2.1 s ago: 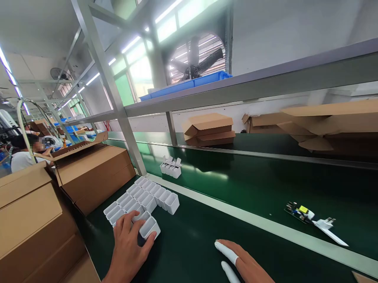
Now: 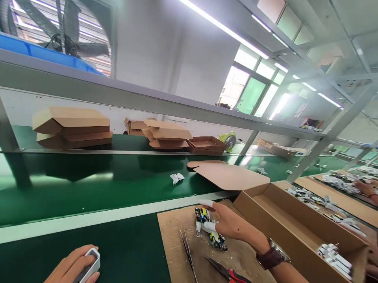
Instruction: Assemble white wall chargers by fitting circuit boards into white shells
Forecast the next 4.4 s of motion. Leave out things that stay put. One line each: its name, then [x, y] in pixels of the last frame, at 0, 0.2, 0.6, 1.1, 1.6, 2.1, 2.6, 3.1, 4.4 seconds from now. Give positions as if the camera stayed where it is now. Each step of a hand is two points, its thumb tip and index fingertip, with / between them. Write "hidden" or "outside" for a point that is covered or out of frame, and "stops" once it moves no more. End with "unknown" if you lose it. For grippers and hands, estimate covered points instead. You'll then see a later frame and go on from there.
white charger shell: hidden hidden hidden [80, 257] [86, 256] [90, 267] [89, 268] [89, 271] [102, 276]
circuit board with white plug cap: [177, 178] [177, 178] [167, 176] [109, 253] [113, 275] [115, 264] [100, 267] [101, 268] [100, 278]
right hand: [207, 224]/[197, 208] [202, 217]/[195, 207] [160, 177]/[162, 172] [134, 213]/[125, 209] outside/[111, 254] [136, 269]/[121, 239] [126, 270]/[116, 243] [125, 277]/[109, 246] [115, 280]/[105, 256]

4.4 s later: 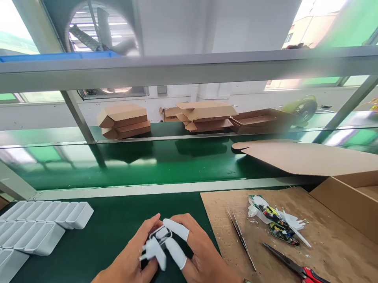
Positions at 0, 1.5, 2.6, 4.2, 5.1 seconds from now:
white charger shell: [161, 237] [158, 232] [164, 233] [198, 201] [198, 201]
circuit board with white plug cap: [159, 237] [153, 230] hidden [197, 193] [197, 193]
white charger shell: [80, 215] [80, 215] [80, 215] [105, 213] [126, 222]
left hand: [155, 251]/[158, 215] [146, 236]/[149, 227] [162, 244]/[154, 212] [105, 220]/[105, 223] unknown
right hand: [171, 244]/[161, 223] [169, 241]/[156, 231] [167, 220]/[157, 226] [149, 281]/[151, 279] [258, 220]/[248, 206]

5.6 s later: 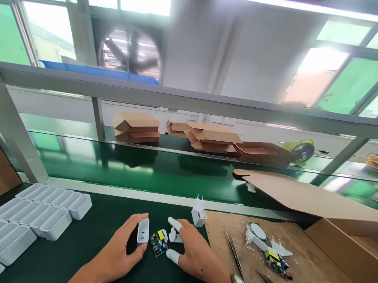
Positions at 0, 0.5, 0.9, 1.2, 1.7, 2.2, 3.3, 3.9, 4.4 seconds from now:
white charger shell: [143, 232] [150, 231] [152, 233] [153, 236] stops
circuit board with white plug cap: [161, 241] [163, 243] [166, 232] [160, 240] [158, 242] [158, 241] stops
left hand: [140, 241]/[147, 217] [144, 244]/[151, 217] [145, 246]/[149, 214] [143, 243]/[153, 216] [145, 246]/[155, 220] stops
right hand: [172, 254]/[167, 220] [173, 260]/[166, 225] [176, 249]/[173, 221] [174, 261]/[166, 229] [173, 264]/[162, 230] [173, 260]/[164, 227] stops

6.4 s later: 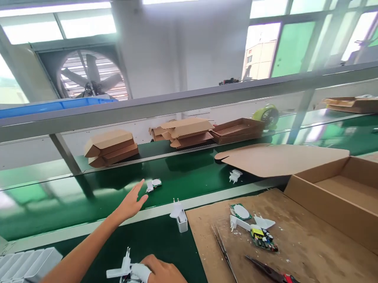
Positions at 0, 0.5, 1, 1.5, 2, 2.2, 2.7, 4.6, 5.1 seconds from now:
white charger shell: [135, 276] [133, 277] [132, 275] [131, 271] [132, 269] [132, 266] [124, 271] [167, 219] [167, 219]
circuit board with white plug cap: [127, 271] [125, 271] [127, 267] [129, 261] [126, 267] [125, 264] [125, 243] [167, 210] [167, 210]
circuit board with white plug cap: [153, 185] [180, 190] [238, 235] stops
left hand: [148, 194]/[147, 184] [176, 183]/[175, 185] [226, 208]/[232, 203] [102, 240]/[121, 229] [123, 262]/[128, 267] [123, 268]/[126, 255] [133, 282]/[122, 247] outside unknown

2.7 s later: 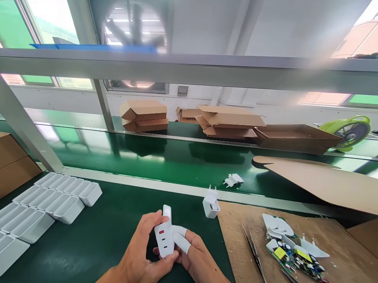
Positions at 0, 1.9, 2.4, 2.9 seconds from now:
white charger shell: [165, 238] [204, 206] stops
circuit board with white plug cap: [167, 214] [205, 198] stops
left hand: [165, 248]/[163, 216] outside unknown
right hand: [174, 232]/[159, 232] [209, 239]/[205, 218] [180, 254]/[168, 255] [166, 263]/[171, 265]

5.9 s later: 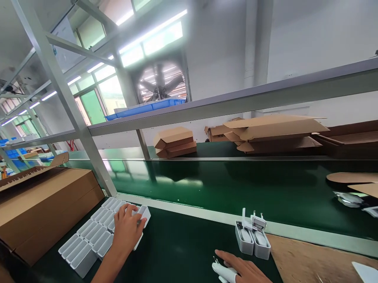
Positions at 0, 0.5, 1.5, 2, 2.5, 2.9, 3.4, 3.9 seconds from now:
circuit board with white plug cap: outside outside outside outside outside outside [196, 276] [220, 240]
white charger shell: [136, 234] [131, 237] [205, 262] [204, 262] [202, 262] [201, 262] [191, 243] [196, 251]
circuit board with white plug cap: [353, 201] [353, 201] [310, 208] [315, 225] outside outside stops
left hand: [142, 217]/[143, 221] [131, 245]/[130, 247] [209, 277]/[203, 241] unknown

